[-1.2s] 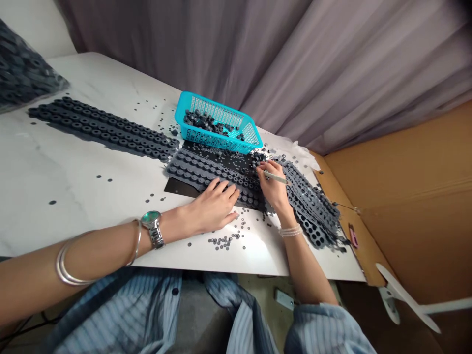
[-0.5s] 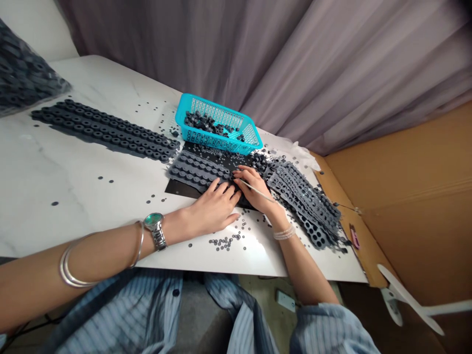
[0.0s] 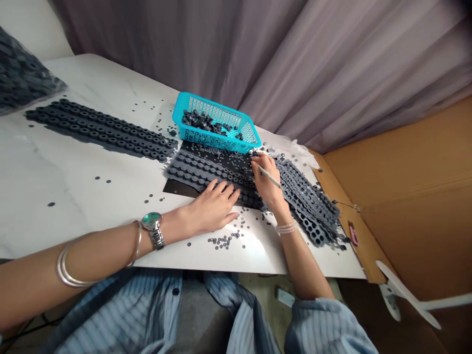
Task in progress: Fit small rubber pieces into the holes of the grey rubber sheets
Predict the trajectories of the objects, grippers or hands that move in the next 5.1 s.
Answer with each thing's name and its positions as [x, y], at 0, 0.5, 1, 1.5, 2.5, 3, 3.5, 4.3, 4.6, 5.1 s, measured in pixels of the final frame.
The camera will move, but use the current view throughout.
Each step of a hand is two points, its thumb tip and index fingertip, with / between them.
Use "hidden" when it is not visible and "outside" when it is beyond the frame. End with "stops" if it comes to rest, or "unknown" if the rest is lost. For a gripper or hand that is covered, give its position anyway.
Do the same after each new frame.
white pen-shaped tool: [269, 176] [256, 189] [248, 194] [257, 188] [277, 173] [282, 176] [264, 175] [246, 185] [252, 181] [249, 186]
left hand: [238, 212]/[240, 190] [237, 211]/[234, 190] [237, 211]/[233, 190] [237, 212]/[237, 188] [240, 177]/[241, 180] [221, 185]/[216, 186] [227, 198]/[226, 187] stops
right hand: [252, 163]/[249, 163] [232, 179]/[228, 179] [230, 176]/[223, 177] unknown

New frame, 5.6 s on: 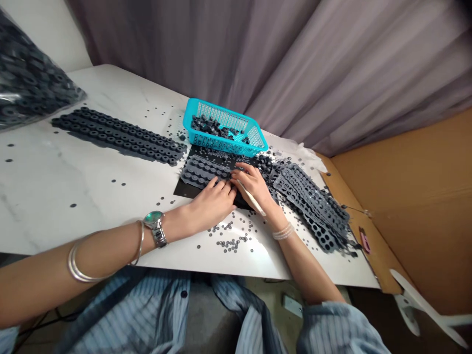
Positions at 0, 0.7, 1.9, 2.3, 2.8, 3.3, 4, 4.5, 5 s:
white pen-shaped tool: [250, 198] [261, 194] [279, 179] [258, 174] [255, 186] [267, 181] [258, 189] [262, 184] [252, 182]
right hand: [233, 180]/[228, 181] [237, 184]/[234, 184] [258, 166]/[258, 171] [238, 168]/[237, 170] [232, 175]/[231, 176] [244, 171]/[243, 174] [234, 181]/[232, 182] [245, 166]/[242, 166] [229, 173]/[228, 175]

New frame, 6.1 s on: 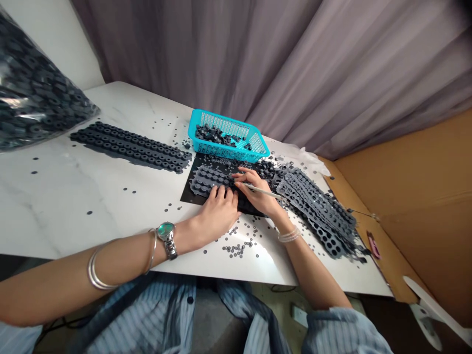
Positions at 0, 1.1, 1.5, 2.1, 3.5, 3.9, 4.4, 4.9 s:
white pen-shaped tool: [260, 191] [256, 184] [245, 189] [253, 188] [241, 184] [254, 173] [237, 179] [241, 174]
right hand: [238, 182]/[236, 183] [233, 176]/[232, 178] [225, 178]/[224, 179] [230, 182]/[229, 185] [220, 175]/[219, 176] [235, 164]/[236, 170] [215, 174]/[213, 176] [217, 170]/[217, 172]

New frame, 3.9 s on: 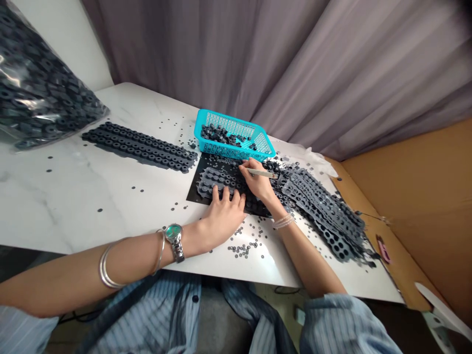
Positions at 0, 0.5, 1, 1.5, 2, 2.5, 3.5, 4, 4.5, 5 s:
white pen-shaped tool: [260, 173] [242, 179] [247, 175] [237, 177] [248, 162] [260, 174] [260, 173] [247, 179] [243, 180] [274, 169]
right hand: [241, 164]/[241, 170] [220, 174]/[219, 176] [223, 170]/[223, 172] [215, 171]/[214, 173] [229, 151]/[230, 160] [234, 171]/[234, 174] [237, 162]/[236, 164] [223, 177]/[223, 179] [220, 172]/[217, 174] [253, 157]/[253, 163]

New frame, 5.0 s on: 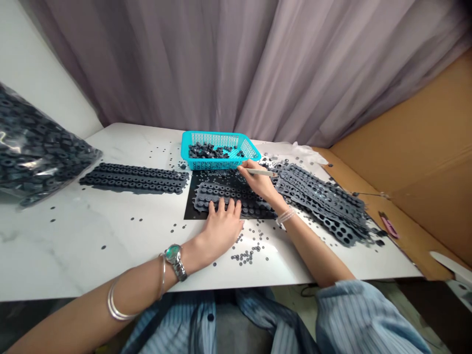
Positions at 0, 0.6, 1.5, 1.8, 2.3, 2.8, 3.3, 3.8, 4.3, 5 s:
white pen-shaped tool: [260, 172] [240, 180] [237, 199] [232, 202] [238, 189] [231, 197] [228, 195] [288, 175] [300, 225] [287, 229]
grey perforated rubber sheet: [239, 201] [239, 201] [239, 201] [239, 201] [239, 201] [239, 201] [239, 201] [231, 196] [226, 193] [224, 193]
left hand: [240, 218]/[240, 201] [231, 211]/[219, 195] [229, 211]/[221, 199] [228, 212]/[222, 200] [231, 212]/[221, 196] [231, 212]/[220, 198] [231, 213]/[220, 198] [213, 195]/[209, 186] [261, 226]/[264, 208] [264, 232]/[268, 215]
right hand: [239, 166]/[241, 171] [224, 181]/[219, 182] [217, 197]/[210, 196] [215, 198]/[210, 196] [224, 180]/[220, 181] [211, 193]/[206, 194] [213, 183]/[207, 182] [268, 168]/[264, 170] [276, 209]/[270, 206] [272, 209]/[266, 206]

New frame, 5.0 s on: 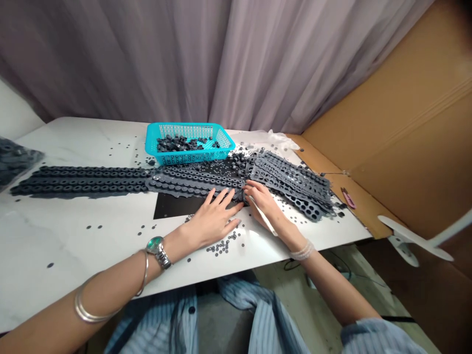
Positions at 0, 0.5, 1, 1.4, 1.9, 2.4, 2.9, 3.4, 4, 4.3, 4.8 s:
white pen-shaped tool: [262, 214] [265, 199] [277, 219] [269, 220] [270, 208] [265, 211] [265, 208] [262, 211] [274, 214] [266, 217] [267, 208]
right hand: [247, 197]/[241, 195] [261, 185]/[254, 183] [253, 205]/[248, 204] [250, 208]/[244, 205] [259, 192]/[253, 185] [244, 200]/[240, 199] [243, 199]/[238, 198] [241, 197]/[237, 197] [248, 203]/[243, 202] [245, 204]/[240, 203] [255, 189]/[248, 185]

